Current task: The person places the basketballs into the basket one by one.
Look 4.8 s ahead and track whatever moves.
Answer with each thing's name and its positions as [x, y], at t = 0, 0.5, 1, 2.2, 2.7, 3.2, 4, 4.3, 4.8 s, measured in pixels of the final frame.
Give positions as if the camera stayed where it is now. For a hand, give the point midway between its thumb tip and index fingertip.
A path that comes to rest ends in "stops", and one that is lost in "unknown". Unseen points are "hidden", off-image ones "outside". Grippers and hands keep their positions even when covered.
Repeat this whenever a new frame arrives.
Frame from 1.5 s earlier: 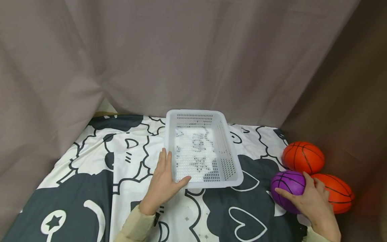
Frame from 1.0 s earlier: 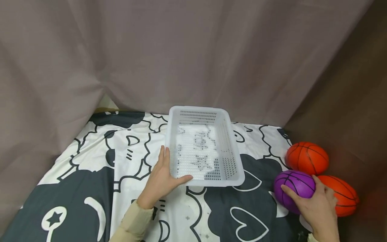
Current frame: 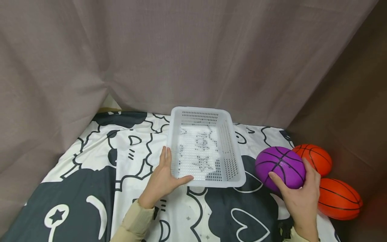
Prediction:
purple basketball: [281, 170] [262, 161] [250, 155] [226, 156] [224, 156] [221, 158] [219, 158] stops
right hand: [293, 165] [273, 158] [262, 154] [236, 154] [232, 155] [230, 155] [227, 156] [226, 157] [224, 158]

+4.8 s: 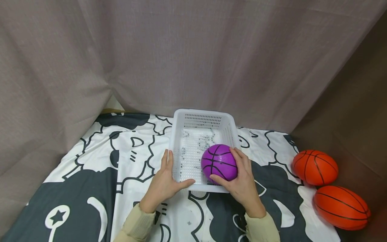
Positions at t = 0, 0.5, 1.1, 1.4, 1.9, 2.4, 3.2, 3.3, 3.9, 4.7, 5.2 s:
purple basketball: [220, 164] [218, 166] [215, 132] stops
right hand: [227, 162] [223, 164] [237, 161] [249, 162] [271, 164] [277, 166] [283, 166] stops

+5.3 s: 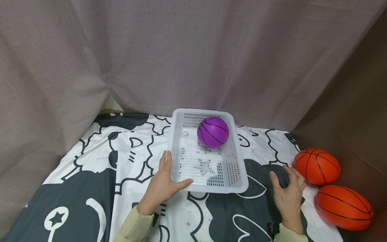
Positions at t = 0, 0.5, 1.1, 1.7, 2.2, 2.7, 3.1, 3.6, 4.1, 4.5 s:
right hand: [283, 169] [281, 169] [279, 170] [276, 170] stops

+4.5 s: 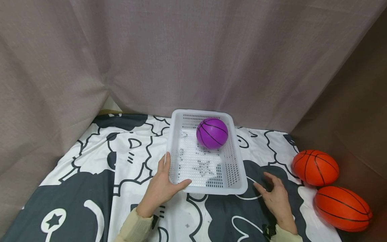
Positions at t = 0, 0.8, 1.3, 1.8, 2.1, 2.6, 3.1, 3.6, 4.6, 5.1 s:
orange basketball: [342, 208] [342, 208] [342, 208] [342, 208] [342, 208] [343, 209] [342, 209] [342, 208] [332, 204] [332, 203]
right hand: [266, 178] [272, 177] [295, 175] [324, 180] [334, 183] [348, 189] [350, 193] [351, 199] [339, 198] [342, 198]

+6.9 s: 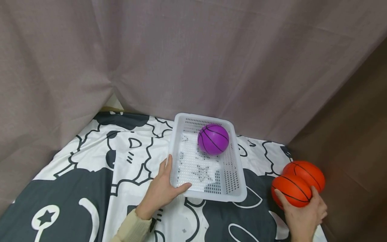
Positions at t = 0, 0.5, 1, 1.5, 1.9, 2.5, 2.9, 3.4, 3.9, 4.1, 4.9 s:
orange basketball: [293, 192] [289, 191] [283, 189] [271, 188] [271, 186] [274, 182] [275, 179] [267, 176] [262, 175] [260, 174] [246, 173]
right hand: [303, 188] [297, 185] [291, 183] [280, 183] [280, 181] [283, 179] [283, 177] [275, 175] [269, 175] [266, 174] [254, 173]

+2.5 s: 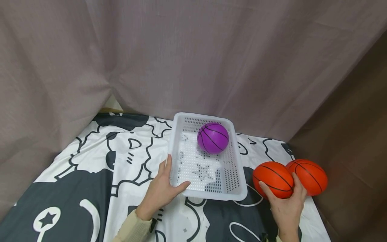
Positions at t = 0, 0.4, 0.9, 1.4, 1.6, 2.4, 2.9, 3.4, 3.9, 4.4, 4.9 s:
orange basketball: [274, 181] [274, 178] [266, 175] [260, 174] [258, 173] [244, 172] [236, 173] [229, 173] [197, 167] stops
right hand: [284, 176] [284, 175] [276, 173] [269, 173] [266, 173] [254, 171] [245, 172] [236, 172] [237, 172] [266, 172] [308, 174]

